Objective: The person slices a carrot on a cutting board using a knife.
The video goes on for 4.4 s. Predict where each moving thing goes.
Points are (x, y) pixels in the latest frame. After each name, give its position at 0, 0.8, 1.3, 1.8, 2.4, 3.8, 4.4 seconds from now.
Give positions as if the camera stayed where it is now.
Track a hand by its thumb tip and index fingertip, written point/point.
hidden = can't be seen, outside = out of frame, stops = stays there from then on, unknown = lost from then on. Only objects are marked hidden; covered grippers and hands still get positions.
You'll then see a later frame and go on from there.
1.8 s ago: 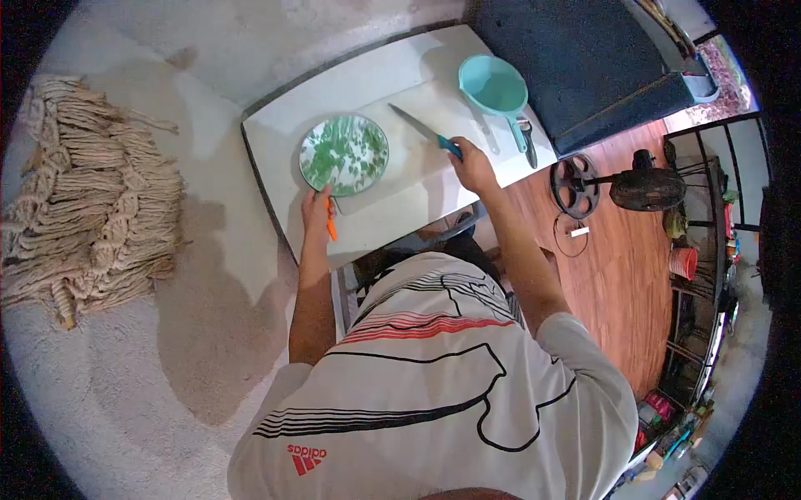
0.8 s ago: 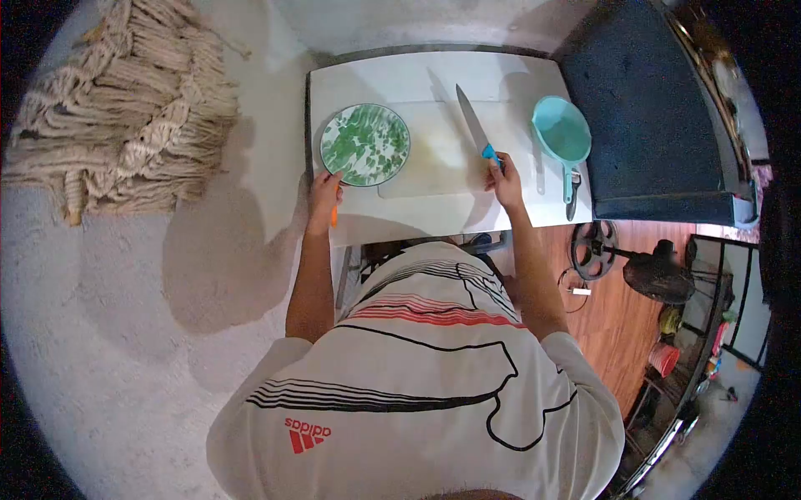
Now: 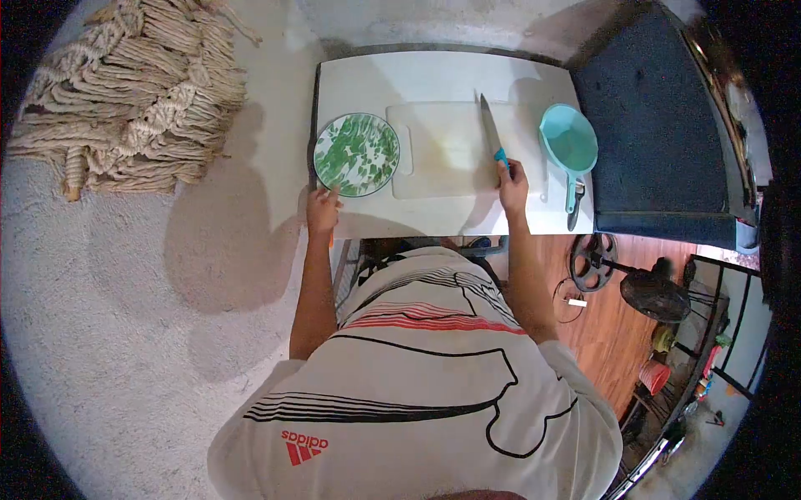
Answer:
blue-handled kitchen knife: (496, 142) (500, 166) (567, 234) (584, 351) (616, 335) (617, 340) (626, 331)
peeled orange carrot: (332, 235) (436, 180) (546, 217) (623, 272) (627, 293) (628, 298) (612, 321)
left hand: (336, 191)/(334, 191) (463, 165)/(466, 158) (575, 215)/(566, 215) (638, 281)/(636, 278) (628, 305)/(635, 299) (629, 310)/(636, 308) (623, 334)/(620, 332)
right hand: (502, 162)/(503, 162) (506, 190)/(501, 194) (561, 263)/(556, 260) (575, 365)/(574, 363) (606, 354)/(608, 348) (609, 358)/(609, 354) (609, 343)/(616, 344)

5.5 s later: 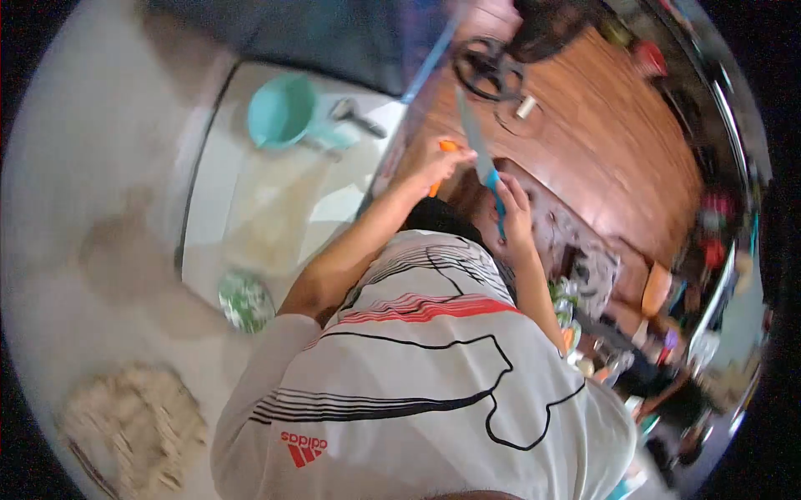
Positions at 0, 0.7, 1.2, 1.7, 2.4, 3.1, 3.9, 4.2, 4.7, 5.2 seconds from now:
blue-handled kitchen knife: (484, 160) (311, 289) (387, 257) (345, 217) (325, 198) (305, 212) stops
peeled orange carrot: (441, 166) (286, 323) (311, 287) (270, 254) (265, 241) (259, 231) (236, 238) (245, 233) stops
left hand: (472, 154)/(466, 154) (276, 313)/(273, 277) (312, 282)/(305, 260) (274, 259)/(257, 247) (268, 253)/(259, 247) (269, 231)/(259, 224) (236, 238)/(234, 231) (244, 233)/(243, 227) (244, 228)/(237, 221) (249, 229)/(242, 224)
right hand: (501, 181)/(493, 181) (330, 297)/(334, 284) (405, 271)/(412, 273) (356, 239)/(361, 237) (333, 205)/(340, 196) (317, 220)/(323, 211) (310, 224)/(319, 220) (313, 224)/(321, 217) (307, 225)/(322, 224) (308, 226)/(319, 225)

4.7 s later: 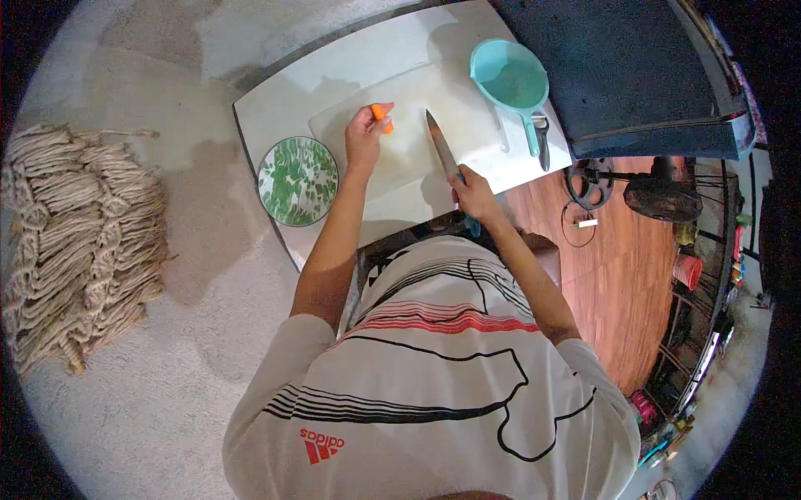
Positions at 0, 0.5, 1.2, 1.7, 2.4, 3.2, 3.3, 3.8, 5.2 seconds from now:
blue-handled kitchen knife: (449, 162) (450, 164) (453, 170) (443, 136) hidden hidden hidden (451, 146) (442, 140)
peeled orange carrot: (382, 117) (380, 118) (390, 127) (390, 127) (390, 127) (390, 127) (390, 127) (390, 127) (397, 131)
left hand: (389, 120)/(388, 106) (390, 125)/(386, 114) (388, 140)/(370, 116) (394, 165)/(389, 155) (391, 166)/(392, 158) (387, 165)/(386, 155) (387, 164)/(386, 154) (389, 170)/(376, 148) (398, 139)/(402, 122)
right hand: (450, 175)/(456, 184) (451, 177)/(456, 184) (455, 187)/(459, 182) (453, 152)/(460, 137) unknown

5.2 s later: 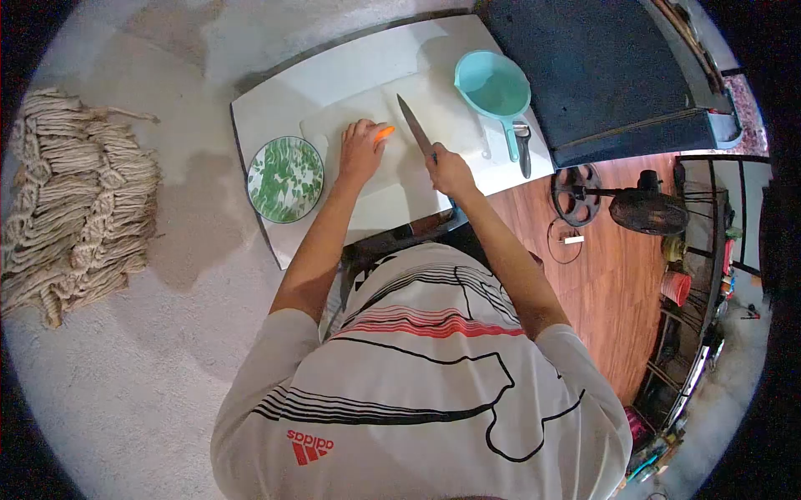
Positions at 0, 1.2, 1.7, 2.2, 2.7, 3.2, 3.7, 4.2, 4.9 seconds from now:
blue-handled kitchen knife: (424, 144) (403, 141) (415, 142) (413, 139) (413, 141) (413, 140) (411, 145) stops
left hand: (383, 141)/(387, 125) (386, 136)/(389, 130) (388, 135)/(388, 129) (389, 135)/(387, 128) (383, 139)/(378, 128) (382, 139)/(379, 133) (383, 138)/(377, 133) (382, 141)/(375, 134) (517, 209)/(528, 203)
right hand: (427, 158)/(435, 157) (409, 162)/(415, 152) (414, 157)/(424, 152) (413, 155)/(422, 151) (414, 156)/(424, 150) (414, 156)/(421, 151) (413, 165)/(423, 152) (426, 168)/(434, 152) (472, 219)/(479, 193)

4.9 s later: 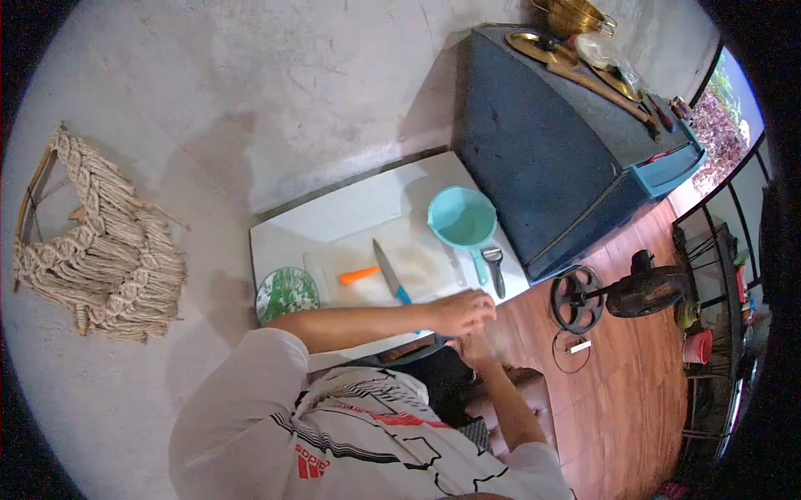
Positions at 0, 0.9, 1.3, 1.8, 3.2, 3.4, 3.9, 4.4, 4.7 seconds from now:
blue-handled kitchen knife: (394, 284) (394, 284) (394, 284) (394, 284) (421, 246) (402, 256) (397, 275) stops
left hand: (480, 326)/(490, 319) (352, 410)/(349, 403) (429, 428)/(417, 419) (418, 438)/(407, 433) (364, 273)/(362, 266) stops
right hand: (448, 341)/(453, 317) (374, 339)/(372, 318) (346, 397)/(336, 382) (385, 332)/(383, 321) (419, 262)/(425, 256) (411, 268)/(416, 261) (402, 289)/(410, 284) stops

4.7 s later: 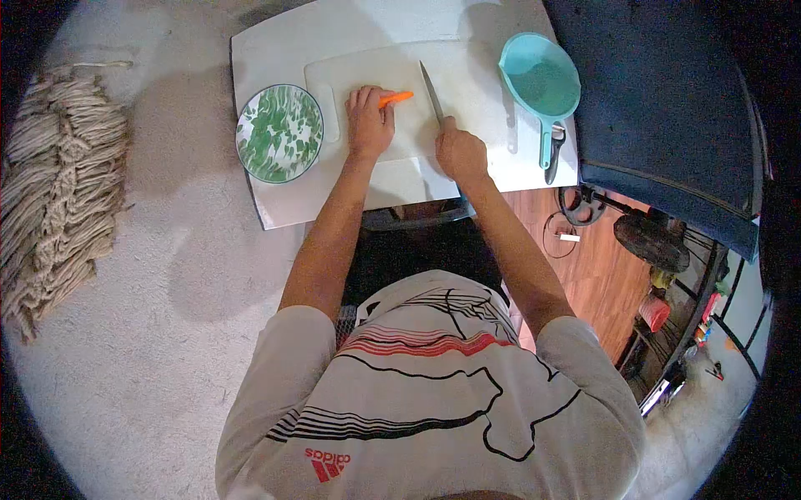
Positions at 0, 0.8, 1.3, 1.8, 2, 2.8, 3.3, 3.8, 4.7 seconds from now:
blue-handled kitchen knife: (441, 116) (442, 118) (440, 117) (440, 117) (440, 115) (439, 113) (427, 117) stops
left hand: (392, 104)/(390, 94) (373, 114)/(374, 99) (400, 102)/(399, 90) (402, 100)/(399, 90) (403, 101)/(398, 91) (401, 101)/(399, 90) (402, 102)/(401, 90) stops
right hand: (441, 136)/(450, 128) (444, 134)/(452, 131) (442, 134)/(452, 131) (443, 134)/(452, 127) (444, 133)/(452, 128) (442, 131)/(450, 130) (433, 137)/(440, 133) (429, 141)/(438, 135) (426, 147)/(428, 99)

